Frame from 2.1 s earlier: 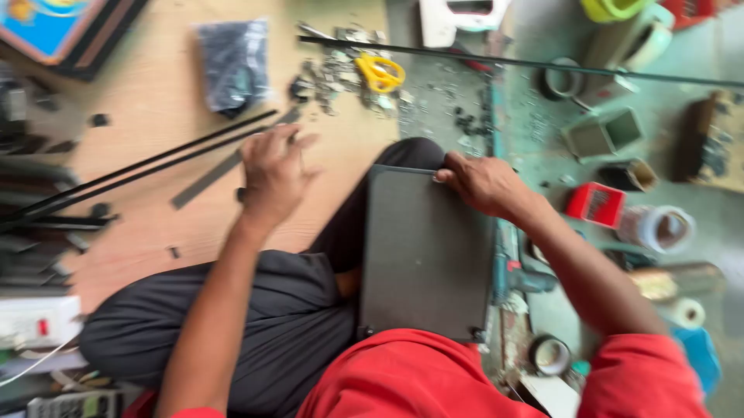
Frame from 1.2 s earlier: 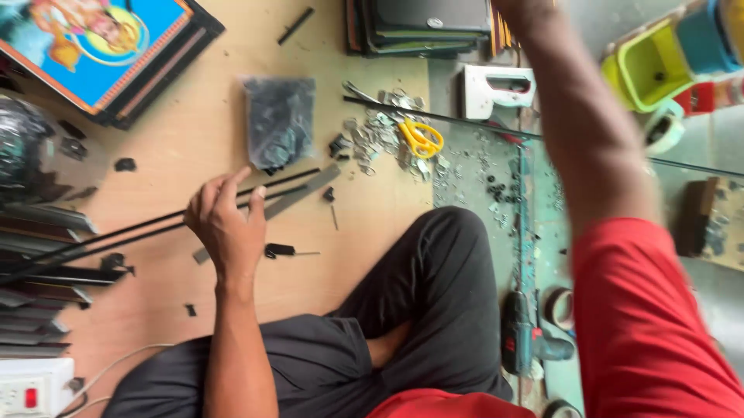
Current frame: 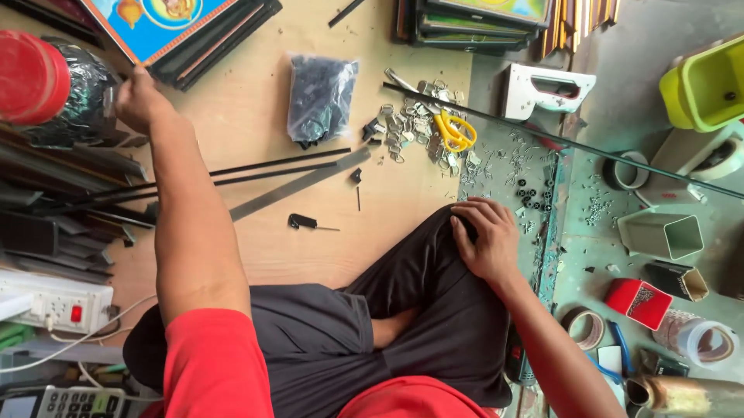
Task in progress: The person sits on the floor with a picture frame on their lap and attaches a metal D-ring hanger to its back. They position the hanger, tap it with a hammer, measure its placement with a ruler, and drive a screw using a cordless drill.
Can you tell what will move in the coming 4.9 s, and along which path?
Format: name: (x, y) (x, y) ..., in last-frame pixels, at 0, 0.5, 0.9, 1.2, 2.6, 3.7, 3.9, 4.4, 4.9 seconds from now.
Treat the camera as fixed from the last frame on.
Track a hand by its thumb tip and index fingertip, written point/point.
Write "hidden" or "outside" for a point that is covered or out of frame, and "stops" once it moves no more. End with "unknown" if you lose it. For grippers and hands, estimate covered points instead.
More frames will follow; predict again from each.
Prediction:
black picture frame with blue artwork: (160, 19) outside (406, 141) (542, 341) (474, 322) stops
steel ruler: (296, 186) (296, 186) hidden hidden (319, 199) (498, 267) (500, 266) (498, 262) (504, 264)
left hand: (134, 66)/(148, 71) (128, 17)/(112, 5) (244, 174)/(235, 142) (411, 288)/(400, 260) (297, 225)/(291, 218) (426, 265)/(417, 269) (431, 266)/(421, 272) (434, 266)/(421, 266) (433, 266)/(421, 264)
right hand: (455, 219)/(455, 209) (461, 228)/(462, 217) (554, 218)/(506, 197) (582, 321)/(516, 293) (443, 258)/(435, 250) (593, 266)/(594, 265) stops

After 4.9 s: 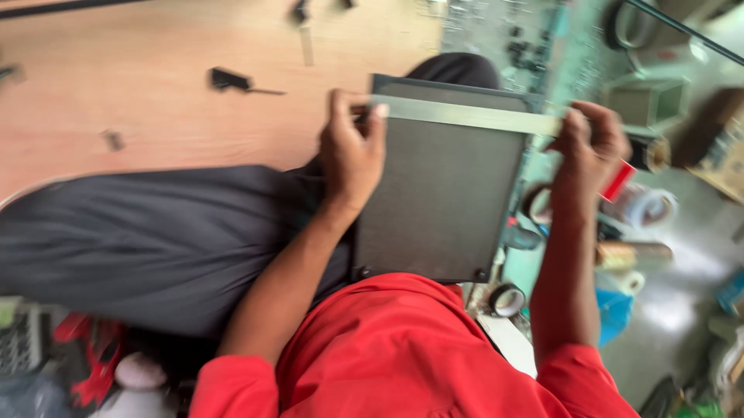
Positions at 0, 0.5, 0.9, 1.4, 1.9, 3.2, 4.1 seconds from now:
steel ruler: (465, 115) outside outside (183, 8) stops
metal D-ring hanger: hidden hidden outside (423, 55) (437, 159) (444, 194) (500, 115)
left hand: (381, 104)/(365, 102) outside (28, 26)/(14, 16) (94, 12)/outside (435, 171)/(433, 155) (439, 186)/(435, 196) (467, 123)/(474, 96)
right hand: (572, 112)/(570, 109) outside outside outside (445, 172)/(449, 158) (450, 199)/(446, 174) (500, 121)/(505, 108)

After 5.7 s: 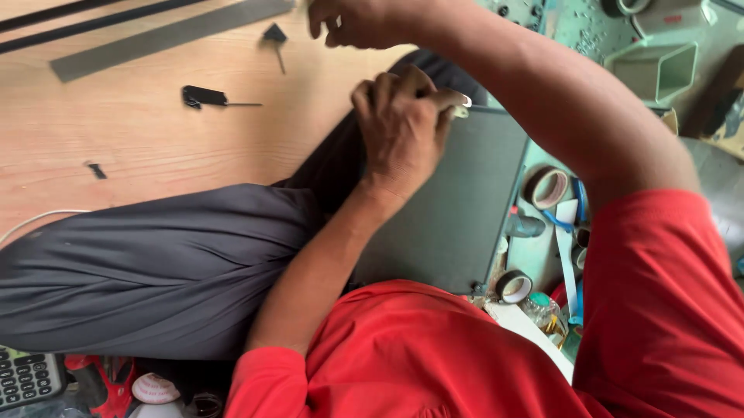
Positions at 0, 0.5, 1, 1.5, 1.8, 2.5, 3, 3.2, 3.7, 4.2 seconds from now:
thin metal nail: (280, 59) (289, 59) (386, 89) (499, 123) (476, 122) hidden hidden hidden hidden hidden
wooden-handled hammer: hidden hidden hidden hidden hidden hidden hidden hidden (515, 172) (650, 268)
cordless drill: (521, 225) (521, 225) (521, 225) (521, 225) (521, 225) (521, 225) (521, 225) (559, 247) (628, 249) (628, 249)
left hand: (453, 114)/(458, 98) (446, 110)/(457, 90) (449, 117)/(452, 106) (466, 121)/(469, 113) (466, 120)/(467, 111) (477, 117)/(475, 120) (485, 120)/(483, 119) (486, 120)/(482, 119) (478, 119)/(480, 118) (472, 119)/(478, 119)
right hand: (323, 37)/(311, 25) (277, 58)/(284, 43) (482, 8)/(472, 22) (510, 126)/(503, 123) (494, 125)/(490, 119) (489, 129)/(500, 101) (485, 204)/(519, 166) (518, 212)/(553, 178) (517, 190)/(532, 165) (564, 197)/(575, 168)

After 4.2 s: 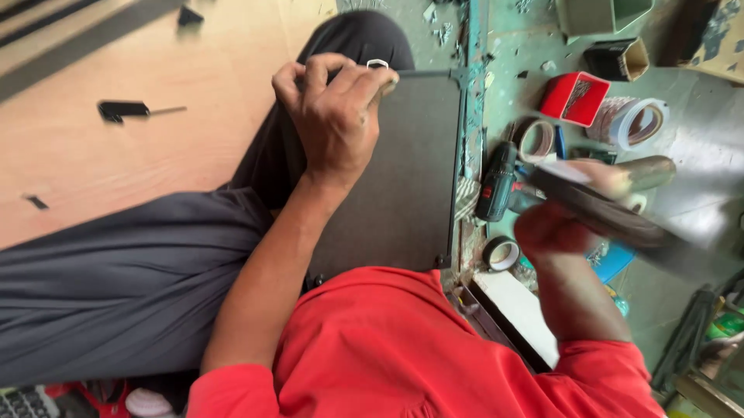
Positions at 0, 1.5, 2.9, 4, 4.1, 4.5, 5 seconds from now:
black picture frame with blue artwork: (384, 176) (379, 186) (382, 178) (368, 192) stops
metal D-ring hanger: (378, 70) (377, 81) (372, 79) stops
wooden-handled hammer: (593, 207) hidden (466, 200) stops
left hand: (383, 84)/(387, 82) (373, 90)/(371, 77) (365, 88)/(366, 75) (372, 93)/(363, 81) stops
right hand: (500, 148)/(501, 115) (383, 91)/(387, 79) (517, 11)/(524, 12) (391, 97)/(392, 90) (389, 98)/(388, 89) (382, 98)/(384, 88) (382, 100)/(382, 90)

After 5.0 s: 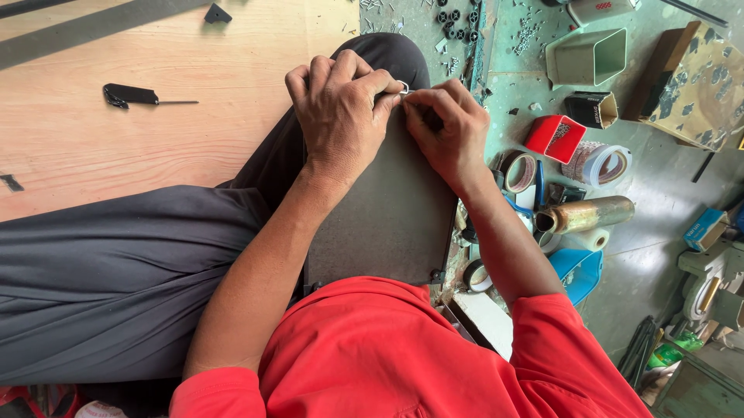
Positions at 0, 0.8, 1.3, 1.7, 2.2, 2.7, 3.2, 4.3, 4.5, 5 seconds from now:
black picture frame with blue artwork: (381, 192) (381, 190) (387, 190) (390, 192) (394, 194) (395, 192) (392, 192) (392, 193) (397, 193) (401, 190)
wooden-handled hammer: (466, 213) (466, 213) (466, 213) (466, 213) (466, 213) (466, 213) (466, 213) (466, 213) (466, 213) (570, 124)
small screw: hidden hidden hidden hidden hidden (424, 113) (409, 100) stops
right hand: (408, 107)/(412, 98) (408, 102)/(414, 94) (411, 109)/(412, 95) (479, 109)/(477, 91) (410, 124)/(421, 107) (433, 108)/(438, 104) (418, 103)/(423, 99) (476, 106)/(486, 84) (476, 165)/(475, 146) (532, 168)/(550, 141)

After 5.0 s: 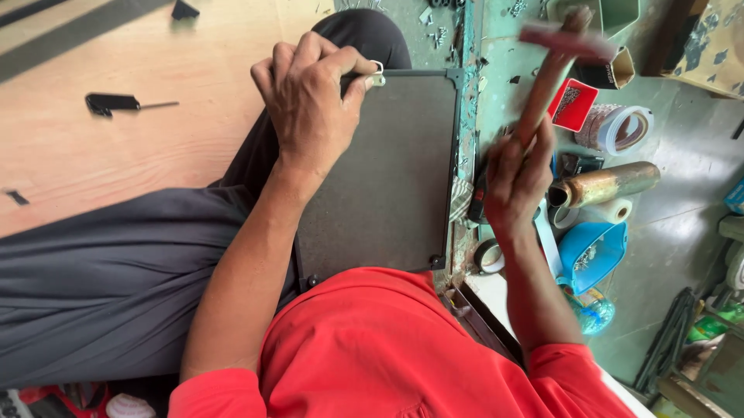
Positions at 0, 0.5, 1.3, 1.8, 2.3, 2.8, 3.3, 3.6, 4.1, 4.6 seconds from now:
black picture frame with blue artwork: (374, 176) (368, 192) (367, 184) (361, 189) (357, 191) (356, 188) (357, 187) (359, 188) (370, 186) (371, 184)
metal D-ring hanger: (378, 74) (378, 90) (371, 81) (366, 86) (369, 91) (366, 91) (367, 86) stops
wooden-handled hammer: (546, 87) (458, 130) hidden hidden hidden hidden hidden hidden hidden hidden
cordless drill: (480, 200) (484, 194) (487, 191) (562, 161) (453, 108) (434, 98) (400, 106) (404, 105) (512, 151) (485, 200)
left hand: (369, 83)/(366, 74) (369, 80)/(360, 65) (365, 89)/(362, 78) (364, 88)/(360, 84) (362, 87)/(372, 85) (361, 87)/(369, 85) (362, 87)/(361, 82) (364, 86)/(362, 83) (370, 87)/(366, 76) (327, 97)/(320, 74)
right hand: (513, 140)/(532, 108) (487, 151)/(483, 131) (499, 223)/(509, 181) (536, 179)/(544, 163) (489, 145)/(487, 113) (485, 143)/(484, 107) (479, 146)/(479, 101) (482, 141)/(481, 90) (500, 157)/(520, 127) (501, 216)/(512, 189)

